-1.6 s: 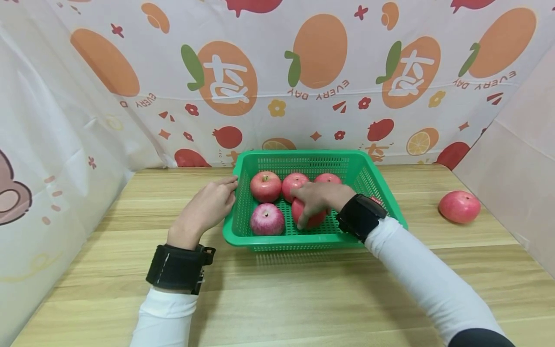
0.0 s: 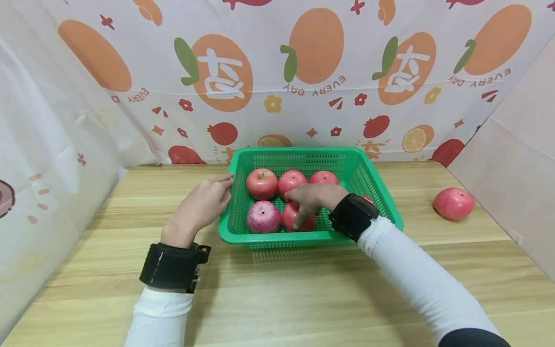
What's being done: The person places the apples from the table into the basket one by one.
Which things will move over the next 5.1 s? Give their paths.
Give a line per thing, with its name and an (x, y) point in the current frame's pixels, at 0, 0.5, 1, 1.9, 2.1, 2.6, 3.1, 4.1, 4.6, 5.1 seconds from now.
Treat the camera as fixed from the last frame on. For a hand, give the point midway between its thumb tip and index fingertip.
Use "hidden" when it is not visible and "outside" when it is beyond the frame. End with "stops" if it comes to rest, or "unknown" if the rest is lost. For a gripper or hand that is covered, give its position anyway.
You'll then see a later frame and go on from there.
right hand: (274, 215) (274, 215) (278, 201) (303, 179) (306, 179) (313, 177) (328, 173) (347, 174) (355, 176) (368, 178)

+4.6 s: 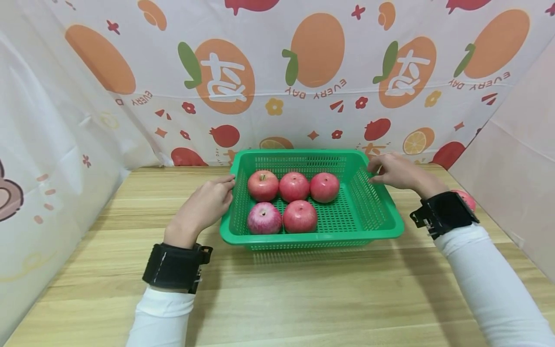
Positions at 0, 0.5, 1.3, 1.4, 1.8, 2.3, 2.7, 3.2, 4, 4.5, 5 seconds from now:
red apple: (463, 201) (463, 201) (463, 201) (463, 201) (463, 201) (463, 201) (463, 201) (463, 201) (463, 201) (447, 209) (444, 209)
right hand: (356, 178) (368, 180) (382, 183) (383, 184) (390, 184) (397, 186) (403, 185) (415, 188) (430, 199) (427, 206) (424, 208)

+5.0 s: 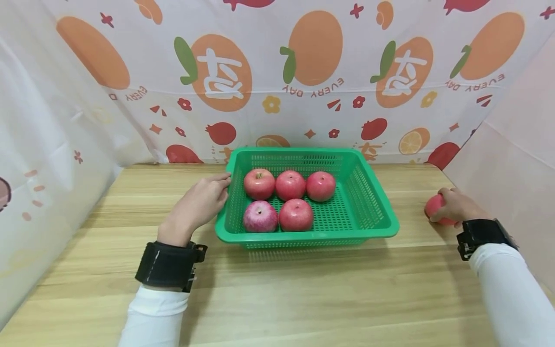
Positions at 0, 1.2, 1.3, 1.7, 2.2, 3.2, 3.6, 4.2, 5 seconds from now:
red apple: (442, 208) hidden hidden (433, 188) (428, 179) (417, 172) (414, 170) (405, 168) (388, 167)

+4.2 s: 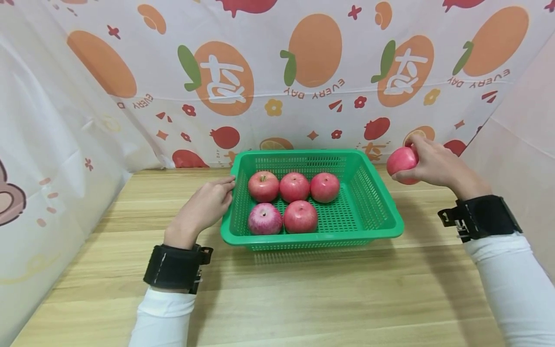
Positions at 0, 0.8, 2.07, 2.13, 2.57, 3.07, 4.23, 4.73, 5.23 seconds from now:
red apple: (404, 165) (387, 164) (360, 169) (358, 169) (352, 174) (346, 178) (337, 192) (336, 195) (336, 199)
right hand: (387, 162) (367, 163) (340, 169) (339, 170) (333, 175) (327, 178) (314, 193) (313, 195) (311, 199)

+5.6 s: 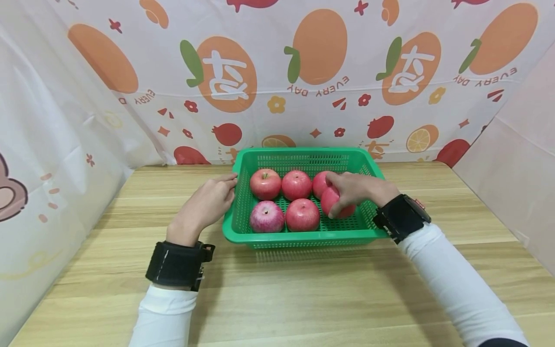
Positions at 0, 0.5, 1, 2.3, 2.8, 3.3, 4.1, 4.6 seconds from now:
red apple: (338, 202) (339, 209) (336, 213) stops
right hand: (314, 201) (312, 205) (315, 209) (365, 180) (368, 185) stops

